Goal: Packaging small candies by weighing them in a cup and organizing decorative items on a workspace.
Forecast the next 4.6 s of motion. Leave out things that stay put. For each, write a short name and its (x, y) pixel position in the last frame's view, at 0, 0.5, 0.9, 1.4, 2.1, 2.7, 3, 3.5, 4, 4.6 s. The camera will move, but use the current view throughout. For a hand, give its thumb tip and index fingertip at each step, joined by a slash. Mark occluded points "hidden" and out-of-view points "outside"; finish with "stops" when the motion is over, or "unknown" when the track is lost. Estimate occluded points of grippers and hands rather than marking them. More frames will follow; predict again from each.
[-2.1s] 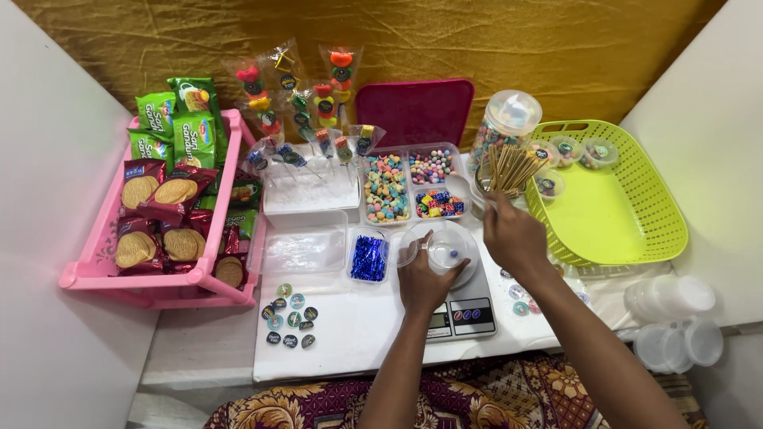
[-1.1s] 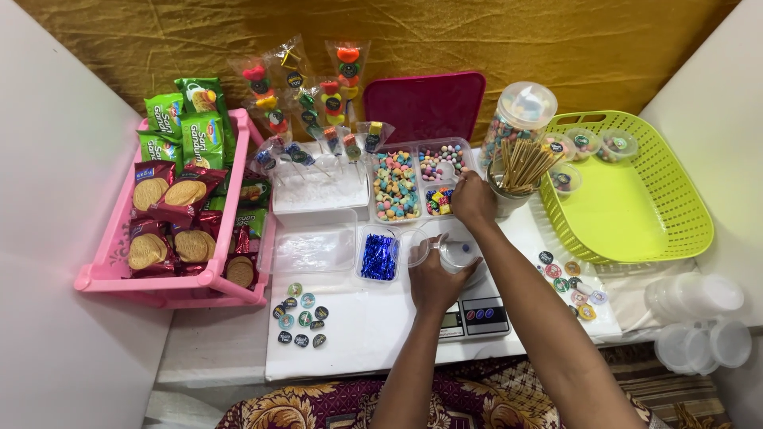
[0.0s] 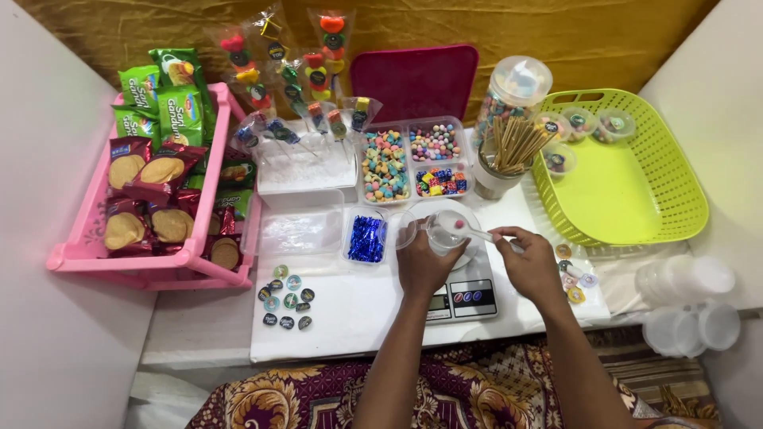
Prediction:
clear plastic spoon: (470, 231) (461, 238) (458, 239) (459, 240) (474, 214) (464, 211) (462, 211) (457, 174) (436, 150) (432, 150)
pink round candy: (459, 223) (455, 230) (451, 236) (447, 242) stops
left hand: (466, 241)/(434, 219) (465, 244)/(434, 218) (467, 242)/(434, 218) (465, 243)/(435, 216) (465, 241)/(434, 214) (466, 243)/(424, 210) (466, 243)/(427, 220) (470, 243)/(430, 219) (472, 245)/(422, 209) (470, 243)/(417, 204)
right hand: (497, 240)/(492, 236) (481, 248)/(479, 245) (478, 249)/(481, 245) (483, 250)/(488, 248) (504, 232)/(493, 226) (493, 230)/(481, 223) (489, 230)/(479, 223) (474, 192)/(469, 184) (448, 156)/(448, 156) (451, 155)/(445, 155)

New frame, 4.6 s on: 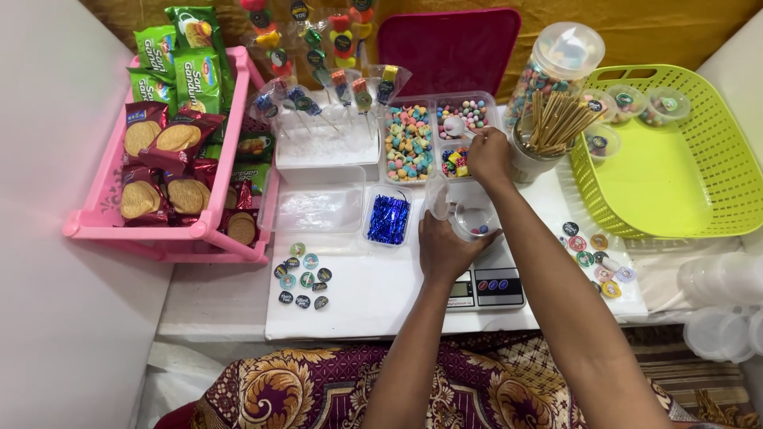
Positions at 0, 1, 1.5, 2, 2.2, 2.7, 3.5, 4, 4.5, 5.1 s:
clear plastic spoon: (461, 130) (501, 217) (497, 226) (498, 226) (502, 215) (509, 182) (459, 129) (458, 127) stops
left hand: (501, 233)/(445, 189) (500, 230)/(457, 208) stops
right hand: (481, 137)/(475, 136) (544, 225)/(528, 218) (526, 234)/(515, 232) (529, 236)/(523, 233) (536, 229)/(527, 226) (533, 209)/(527, 190) (475, 137)/(481, 146) (470, 135)/(478, 142) (471, 132)/(476, 145) (474, 134)/(473, 150)

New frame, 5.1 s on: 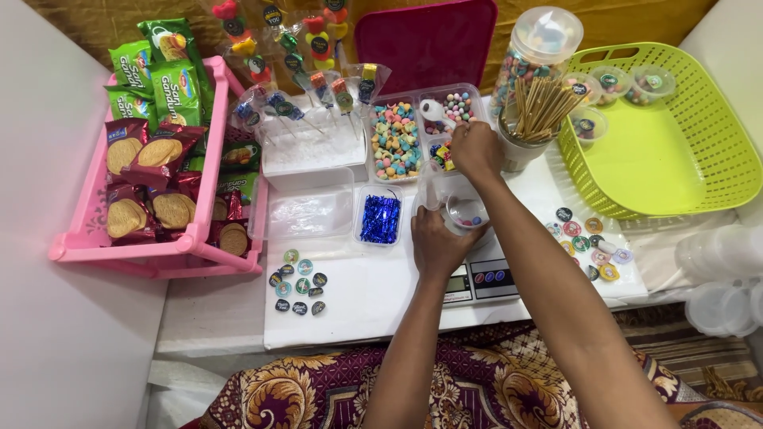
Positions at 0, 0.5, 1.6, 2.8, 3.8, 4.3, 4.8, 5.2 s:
clear plastic spoon: (441, 117) (483, 166) (484, 215) (501, 200) (499, 193) (464, 120) (442, 121) (449, 120)
dark gray round candy: (427, 107) (460, 154) hidden hidden hidden hidden hidden hidden
right hand: (461, 127)/(461, 143) (512, 176)/(508, 190) (508, 227)/(507, 225) (533, 215)/(524, 211) (535, 214)/(527, 216) (482, 129)/(479, 130) (468, 130)/(462, 128) (477, 128)/(466, 129)

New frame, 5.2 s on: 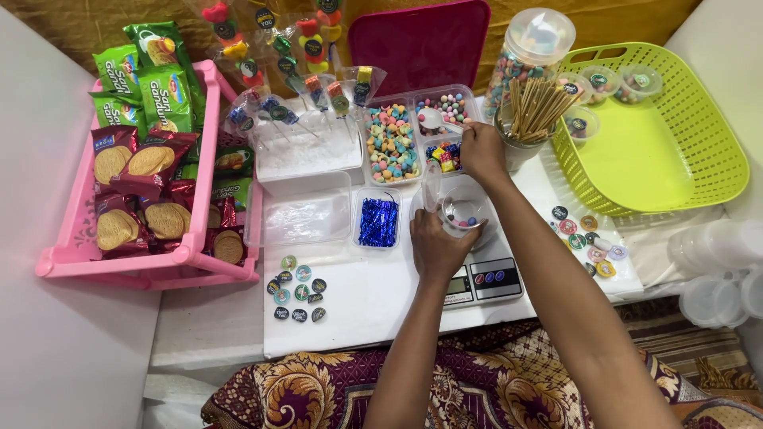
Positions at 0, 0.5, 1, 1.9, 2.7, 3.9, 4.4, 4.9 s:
clear plastic spoon: (442, 123) (498, 174) (489, 214) (481, 218) (485, 152) (431, 119) (440, 122) (486, 170)
pink round candy: (422, 117) (466, 164) (456, 196) hidden hidden hidden hidden hidden
dark brown round candy: hidden hidden hidden hidden hidden (421, 115) (421, 113) (466, 167)
right hand: (470, 130)/(459, 131) (541, 186)/(523, 184) (524, 221)/(510, 218) (503, 230)/(499, 221) (502, 169)/(501, 153) (447, 124)/(443, 125) (463, 127)/(455, 125) (518, 180)/(511, 176)

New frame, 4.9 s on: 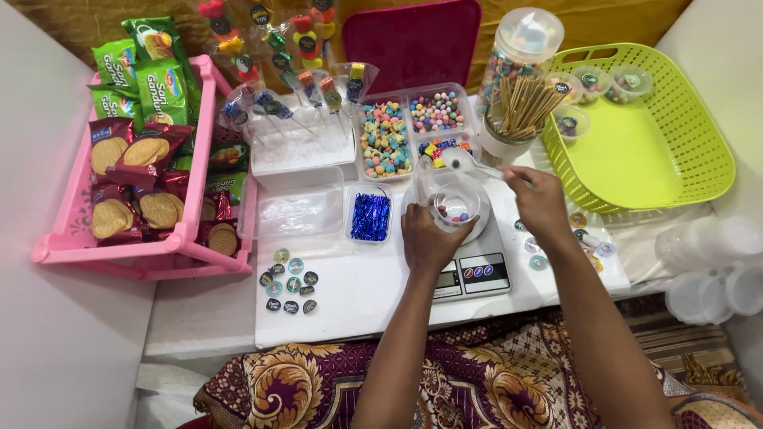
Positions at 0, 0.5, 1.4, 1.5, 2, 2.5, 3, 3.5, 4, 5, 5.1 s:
clear plastic spoon: (476, 166) (480, 208) (496, 171) (489, 172) (444, 124) (443, 118) (444, 116) (477, 163) (483, 209) (486, 203) (486, 199)
dark brown round candy: (455, 163) (458, 201) hidden hidden hidden hidden hidden hidden hidden hidden hidden
pale green round candy: hidden hidden hidden hidden hidden hidden (434, 107) (466, 158) (464, 195) hidden hidden
left hand: (474, 218)/(436, 201) (475, 217)/(435, 203) (473, 219)/(438, 202) (475, 218)/(438, 202) (476, 221)/(440, 204) (477, 221)/(439, 208) (475, 219)/(439, 208) (471, 218)/(437, 204) (480, 218)/(440, 204) (477, 221)/(421, 181) (477, 221)/(421, 181)
right hand: (507, 175)/(500, 172) (512, 212)/(504, 210) (521, 196)/(517, 189) (519, 190)/(516, 195) (454, 136)/(468, 145) (451, 124)/(459, 138) (452, 127)/(466, 141) (501, 182)/(512, 199) (519, 217)/(528, 240) (517, 209)/(522, 214) (509, 210)/(511, 208)

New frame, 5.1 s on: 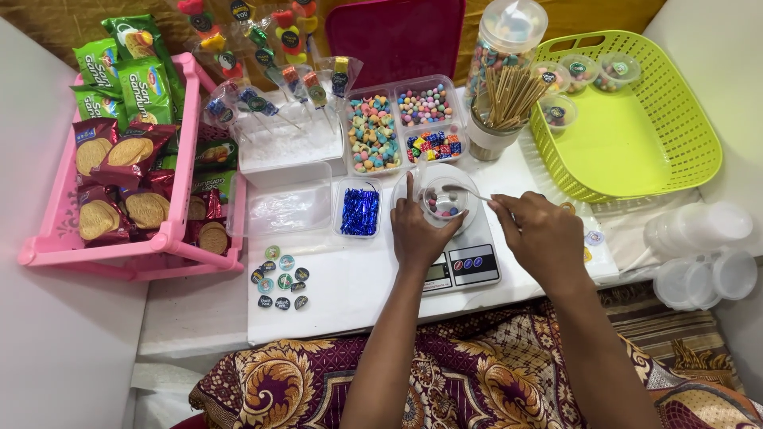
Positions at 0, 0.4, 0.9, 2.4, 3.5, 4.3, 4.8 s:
clear plastic spoon: (472, 193) (459, 207) (459, 207) (445, 110) (431, 113) (477, 178) (467, 203)
pale green round candy: hidden hidden hidden hidden hidden (460, 168) (445, 193)
left hand: (466, 215)/(409, 175) (466, 215)/(410, 175) (468, 215)/(410, 175) (474, 216)/(433, 195) (470, 211)/(433, 200) (470, 208)/(433, 192) (464, 213)/(410, 175)
right hand: (495, 204)/(498, 201) (475, 212)/(479, 210) (475, 212)/(480, 209) (460, 129)/(458, 114) (445, 123)/(443, 134) (513, 192)/(503, 198) (504, 210)/(498, 227)

